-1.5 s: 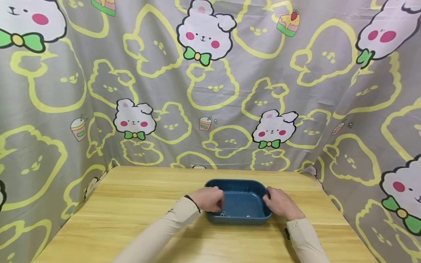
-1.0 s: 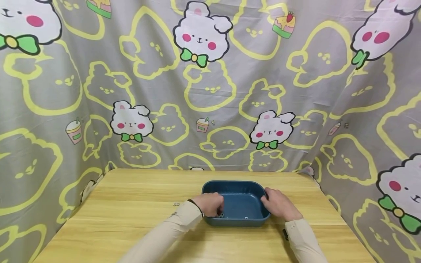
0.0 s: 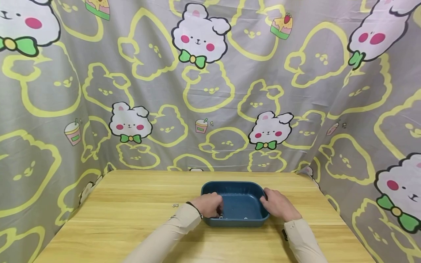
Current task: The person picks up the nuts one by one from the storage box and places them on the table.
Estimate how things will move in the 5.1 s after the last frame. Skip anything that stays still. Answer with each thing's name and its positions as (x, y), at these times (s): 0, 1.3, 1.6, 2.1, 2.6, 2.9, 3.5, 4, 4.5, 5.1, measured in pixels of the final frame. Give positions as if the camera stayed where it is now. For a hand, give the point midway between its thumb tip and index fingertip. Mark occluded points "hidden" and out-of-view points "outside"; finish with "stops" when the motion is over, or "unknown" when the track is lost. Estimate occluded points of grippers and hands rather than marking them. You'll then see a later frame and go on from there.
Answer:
left hand: (220, 218) (220, 217) (220, 217) (222, 215) (221, 216) (219, 216) (221, 214) (220, 215) (219, 213) (214, 208)

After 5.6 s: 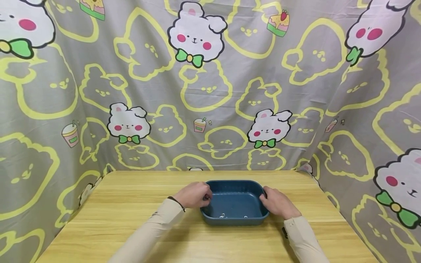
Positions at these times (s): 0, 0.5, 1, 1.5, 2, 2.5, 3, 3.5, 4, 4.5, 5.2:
small silver hex nut: hidden (199, 192) (187, 192) (181, 196) hidden hidden hidden hidden hidden (180, 204) (180, 204)
left hand: (210, 202) (203, 197) (191, 196) (184, 201) (180, 204) (180, 205) (182, 203) (181, 205) (180, 205) (175, 198) (201, 191)

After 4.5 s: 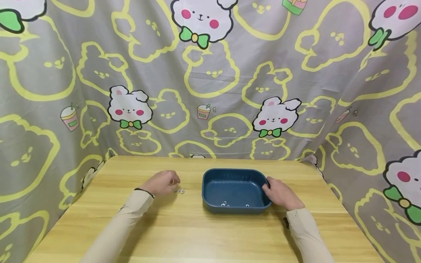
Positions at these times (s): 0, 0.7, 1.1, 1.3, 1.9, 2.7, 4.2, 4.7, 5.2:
left hand: (177, 186) (204, 181) (218, 200) (217, 205) (221, 208) (227, 207) (224, 200) (219, 196) (212, 191)

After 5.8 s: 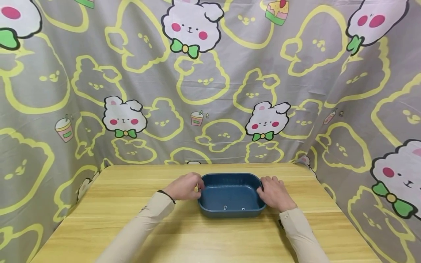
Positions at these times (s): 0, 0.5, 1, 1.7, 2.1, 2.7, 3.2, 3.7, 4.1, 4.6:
small silver hex nut: hidden (193, 188) (187, 192) hidden hidden hidden (182, 198) stops
left hand: (201, 193) (194, 192) (188, 195) (185, 200) (183, 200) (184, 200) (181, 195) (185, 181) (202, 185) (212, 200)

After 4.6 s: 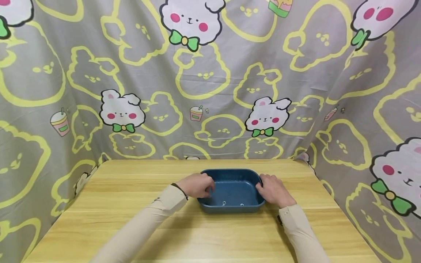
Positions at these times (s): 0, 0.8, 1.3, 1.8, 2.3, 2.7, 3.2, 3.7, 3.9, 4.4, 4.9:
left hand: (211, 196) (214, 206) (220, 206) (225, 207) (222, 205) (221, 205) (220, 204) (219, 202) (219, 202) (216, 201) (211, 198)

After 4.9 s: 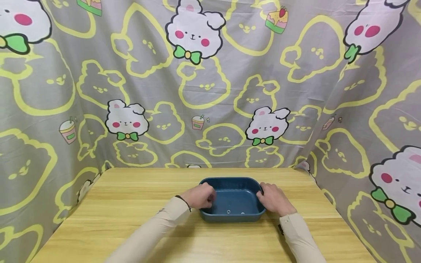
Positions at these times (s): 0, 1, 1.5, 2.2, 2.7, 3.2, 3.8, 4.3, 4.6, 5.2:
small silver hex nut: hidden hidden (186, 189) hidden hidden (169, 201) stops
left hand: (212, 205) (198, 195) (186, 192) (169, 194) (166, 199) (166, 203) stops

